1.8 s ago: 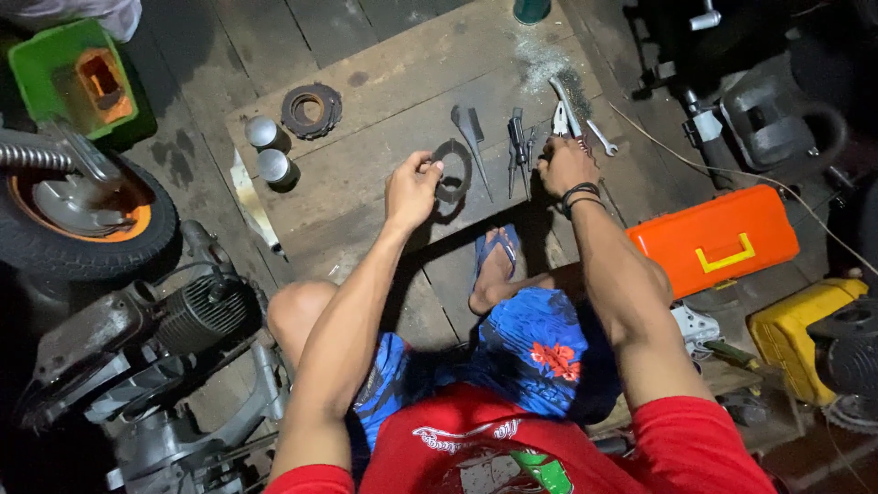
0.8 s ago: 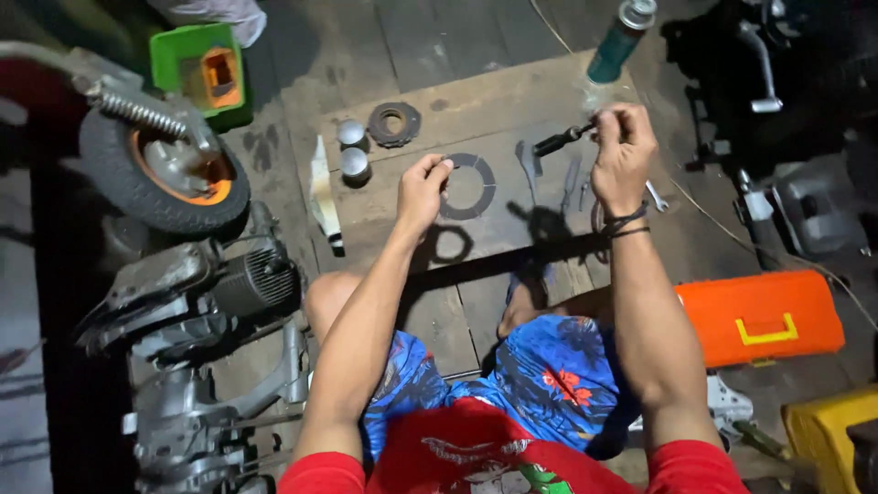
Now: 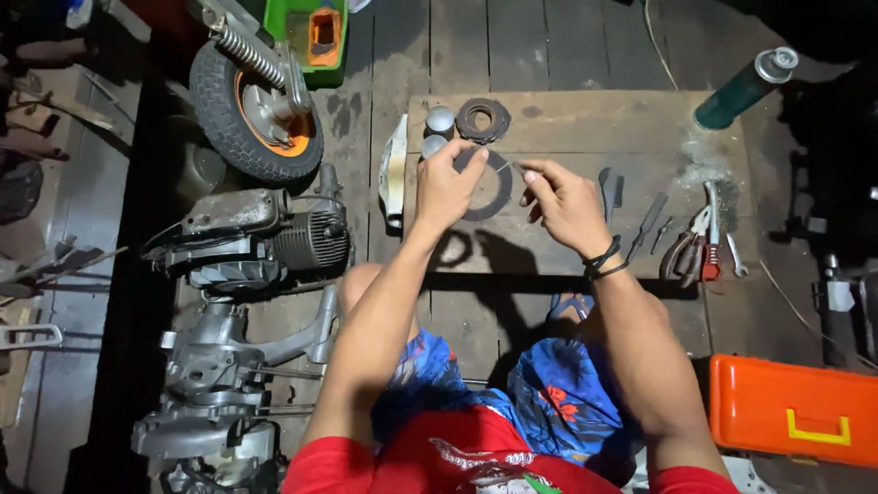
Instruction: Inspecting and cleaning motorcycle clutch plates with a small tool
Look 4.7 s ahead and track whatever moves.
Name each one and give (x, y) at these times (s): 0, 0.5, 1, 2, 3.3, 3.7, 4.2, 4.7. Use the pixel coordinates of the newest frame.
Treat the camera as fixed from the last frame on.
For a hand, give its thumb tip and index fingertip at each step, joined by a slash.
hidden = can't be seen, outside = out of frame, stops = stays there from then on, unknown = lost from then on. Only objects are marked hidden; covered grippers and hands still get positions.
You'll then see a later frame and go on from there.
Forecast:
small black-handled scraping tool: (528, 172) (528, 182) (531, 183) (522, 192) (520, 185) (520, 184) (528, 176) (517, 185)
left hand: (482, 156)/(479, 154) (494, 159)/(490, 162) (496, 160)/(491, 164) (506, 169)/(495, 171) (502, 166)/(492, 167) (503, 166)/(493, 167) (491, 162)/(487, 166) (484, 158)/(483, 162)
right hand: (535, 175)/(522, 166) (534, 180)/(520, 174) (531, 182)/(523, 173) (531, 189)/(511, 178) (524, 186)/(513, 186) (522, 185)/(513, 187) (538, 179)/(521, 174) (522, 193)/(518, 160)

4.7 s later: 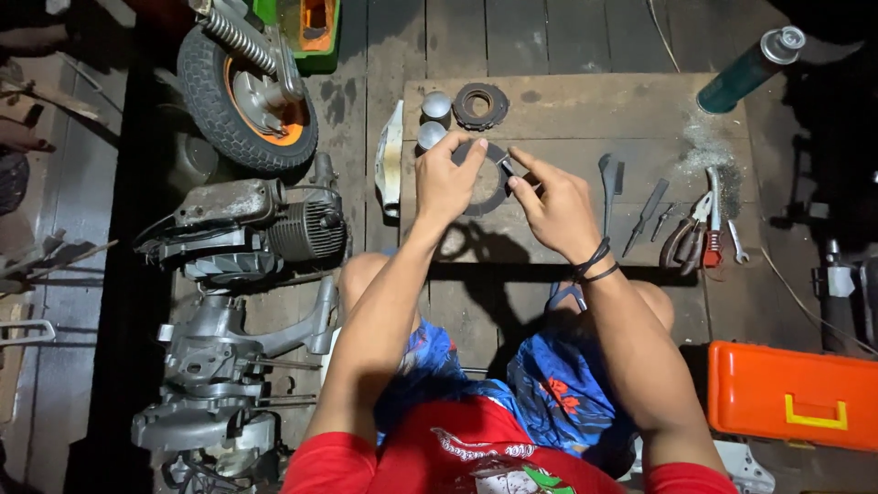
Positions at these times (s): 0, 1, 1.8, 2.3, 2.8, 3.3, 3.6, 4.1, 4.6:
dark ring-shaped clutch plate: (480, 177) (479, 163) (497, 156) (493, 156) (486, 170) (476, 166) stops
small black-handled scraping tool: (513, 173) (561, 141) (557, 146) (556, 140) (537, 147) (519, 165) stops
left hand: (478, 145)/(477, 149) (461, 137)/(469, 138) (474, 138)/(479, 135) stops
right hand: (517, 181)/(513, 147) (560, 147)/(548, 127) (557, 153)/(552, 141) (557, 150)/(554, 137) (544, 159)/(531, 145) (532, 181)/(512, 148) (527, 183)/(511, 155) (531, 177)/(519, 165) (527, 178)/(512, 151)

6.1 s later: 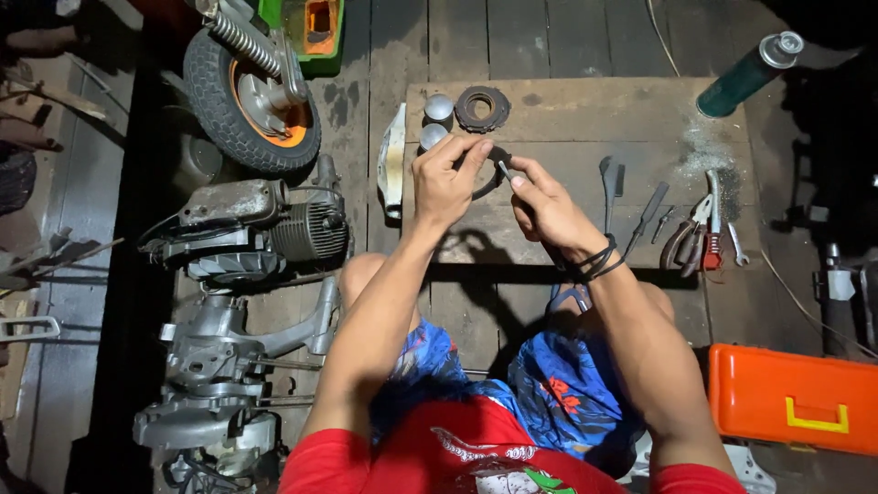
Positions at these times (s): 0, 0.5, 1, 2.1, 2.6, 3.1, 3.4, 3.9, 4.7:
right hand: (521, 179)/(501, 162) (519, 175)/(502, 167) (518, 175)/(502, 174) (524, 170)/(507, 172) (524, 170)/(502, 173) (521, 171)/(506, 180) stops

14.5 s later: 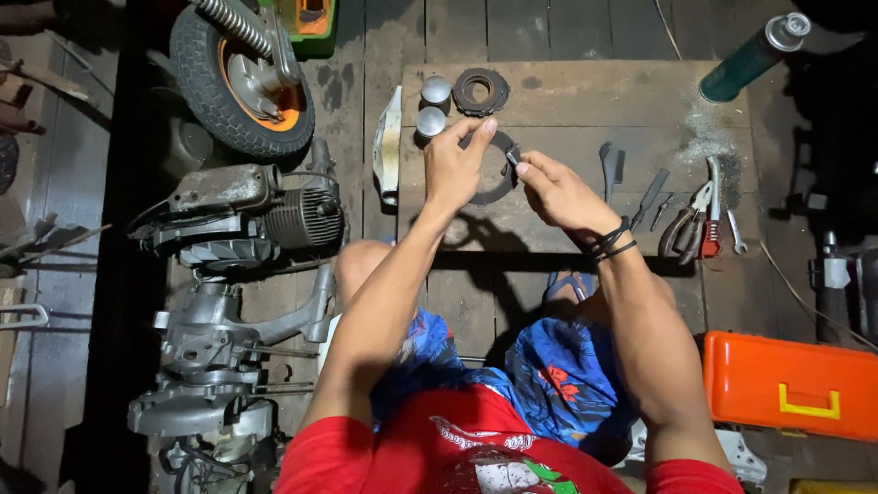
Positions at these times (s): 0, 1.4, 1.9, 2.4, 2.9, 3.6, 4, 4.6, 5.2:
right hand: (526, 166)/(510, 177) (526, 164)/(518, 184) (527, 165)/(521, 187) (520, 163)/(528, 193) (517, 161)/(526, 189) (529, 162)/(515, 179) (530, 166)/(514, 180) (527, 162)/(519, 185) (520, 161)/(534, 194)

